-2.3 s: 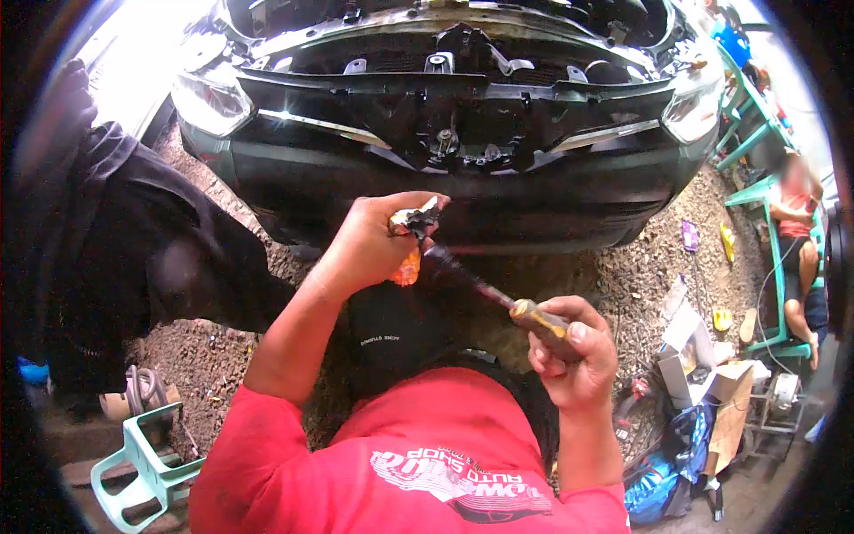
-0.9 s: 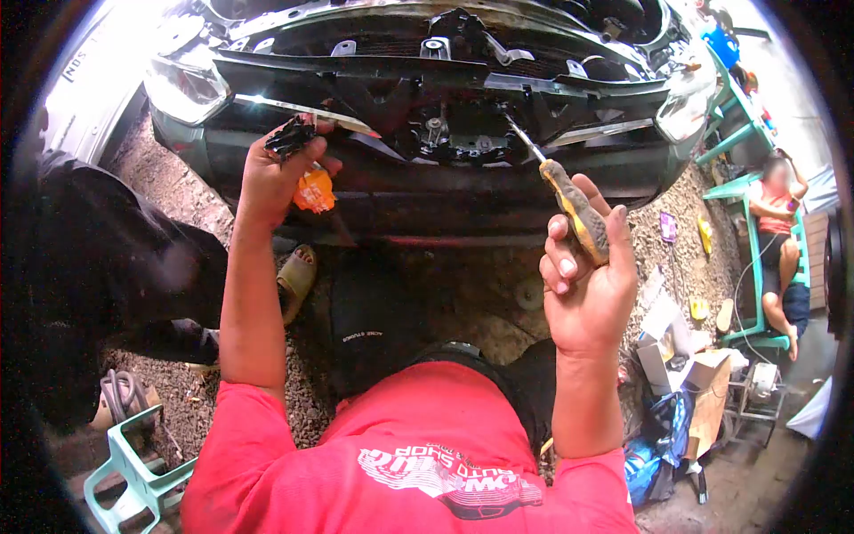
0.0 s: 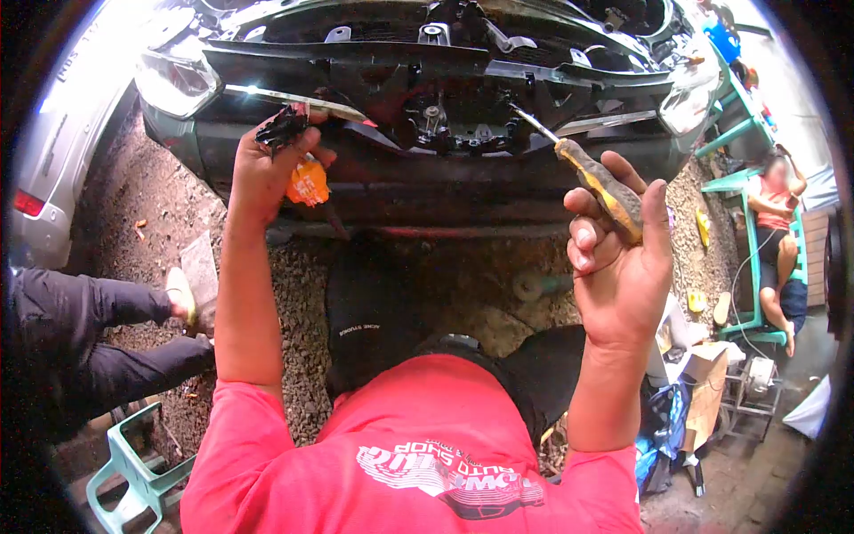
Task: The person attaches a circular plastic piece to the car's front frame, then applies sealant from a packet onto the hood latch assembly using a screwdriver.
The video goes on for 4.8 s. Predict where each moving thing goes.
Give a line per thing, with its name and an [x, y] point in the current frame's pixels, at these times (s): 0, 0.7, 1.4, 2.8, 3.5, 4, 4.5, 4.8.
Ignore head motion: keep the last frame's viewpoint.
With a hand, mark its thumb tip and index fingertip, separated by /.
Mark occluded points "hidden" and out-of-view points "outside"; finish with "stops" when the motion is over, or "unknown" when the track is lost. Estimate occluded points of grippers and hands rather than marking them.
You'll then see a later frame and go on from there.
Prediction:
yellow and gray screwdriver: [570, 151] [563, 134] [561, 141] [489, 144] [525, 166] [508, 175] [486, 153] [476, 159]
right hand: [667, 184]/[608, 159] [646, 151]/[606, 137] [653, 165]/[607, 146] [526, 208]/[529, 147] [581, 252]/[575, 178] [516, 278]/[546, 192] [466, 240]/[513, 169] [449, 248]/[491, 179]

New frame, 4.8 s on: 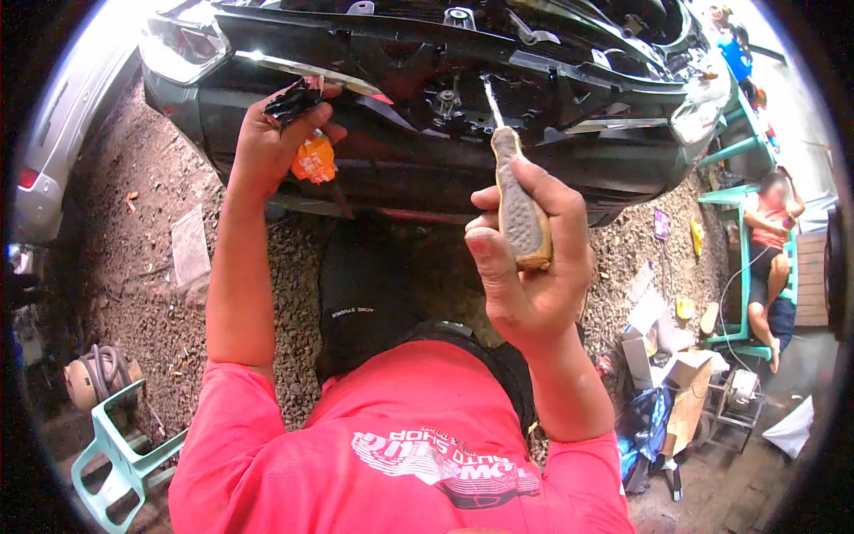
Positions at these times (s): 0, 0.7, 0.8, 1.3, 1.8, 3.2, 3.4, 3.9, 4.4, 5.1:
yellow and gray screwdriver: [506, 144] [483, 160] [484, 163] [503, 163] [519, 126] [592, 177] [591, 201] [580, 198] [580, 195] [525, 214]
right hand: [472, 232]/[516, 166] [486, 245]/[462, 207] [488, 247]/[465, 212] [518, 249]/[492, 210] [534, 199]/[526, 155] [646, 245]/[634, 200] [603, 280]/[613, 237] [589, 269]/[582, 239] [595, 267]/[584, 237] [545, 283]/[534, 257]

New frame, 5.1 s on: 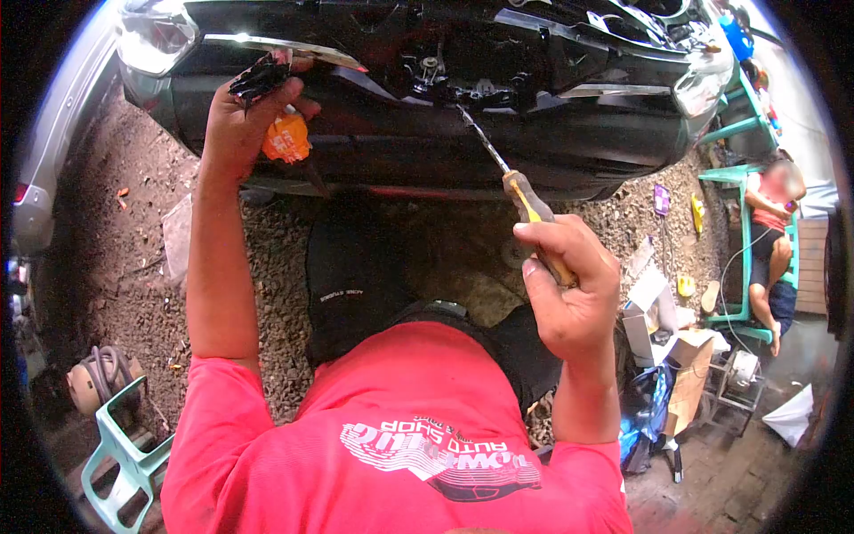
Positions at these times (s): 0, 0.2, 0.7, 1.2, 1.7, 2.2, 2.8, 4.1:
yellow and gray screwdriver: [516, 184] [514, 173] [515, 172] [511, 164] [490, 167] [472, 147] [444, 121] [458, 118]
right hand: [541, 261]/[529, 232] [535, 246]/[527, 218] [538, 251]/[531, 218] [528, 238]/[523, 204] [513, 249]/[503, 217] [492, 234]/[482, 194] [467, 202]/[453, 163] [499, 210]/[461, 165]

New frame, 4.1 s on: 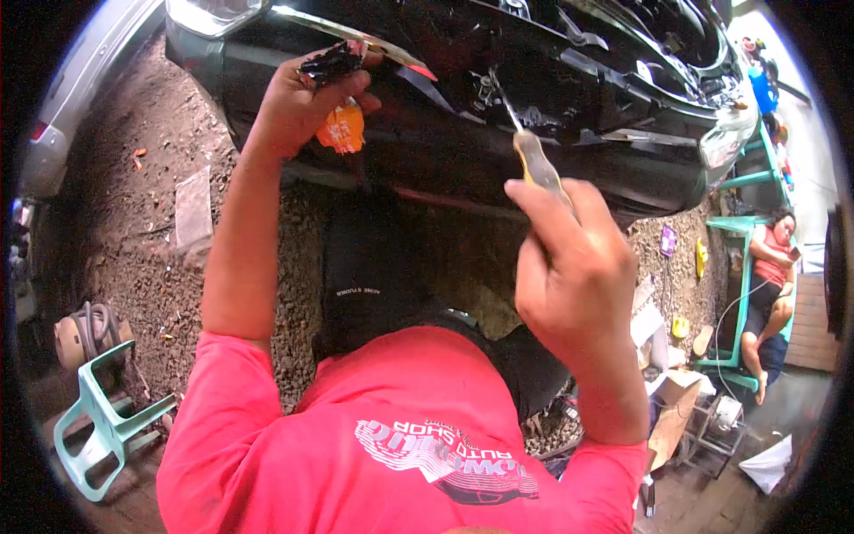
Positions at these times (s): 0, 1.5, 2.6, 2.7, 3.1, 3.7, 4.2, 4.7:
orange sealant packet: [339, 101] [210, 476] [308, 231] [323, 220] [361, 208] [375, 230] [378, 231] [388, 235]
yellow and gray screwdriver: [527, 147] hidden [714, 55] [718, 57] [717, 63] [463, 255] [463, 245] [471, 241]
left hand: [362, 76]/[370, 57] [193, 469]/[200, 460] [320, 199]/[305, 188] [333, 192]/[323, 180] [374, 183]/[365, 169] [384, 208]/[377, 186] [390, 213]/[379, 192] [399, 222]/[391, 195]
right hand: [548, 235]/[525, 190] [719, 74]/[707, 59] [708, 78]/[707, 67] [710, 77]/[708, 66] [711, 84]/[710, 73] [498, 286]/[485, 249] [495, 279]/[481, 243] [503, 275]/[492, 237]

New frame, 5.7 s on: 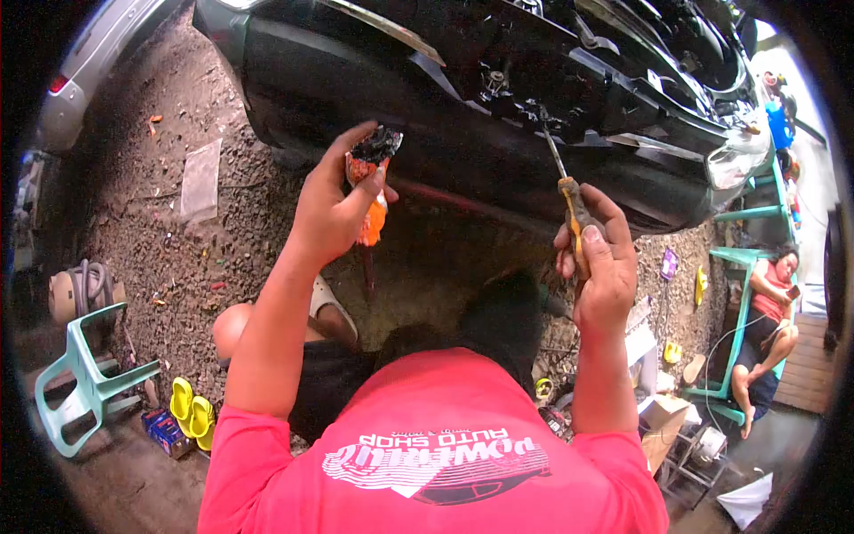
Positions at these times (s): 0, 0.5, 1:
yellow and gray screwdriver: [568, 188] [567, 194] [521, 168]
left hand: [387, 175]/[370, 128] [395, 168]/[370, 92] [392, 165]/[369, 91]
right hand: [592, 224]/[586, 192] [581, 242]/[585, 196] [544, 203]/[540, 165]

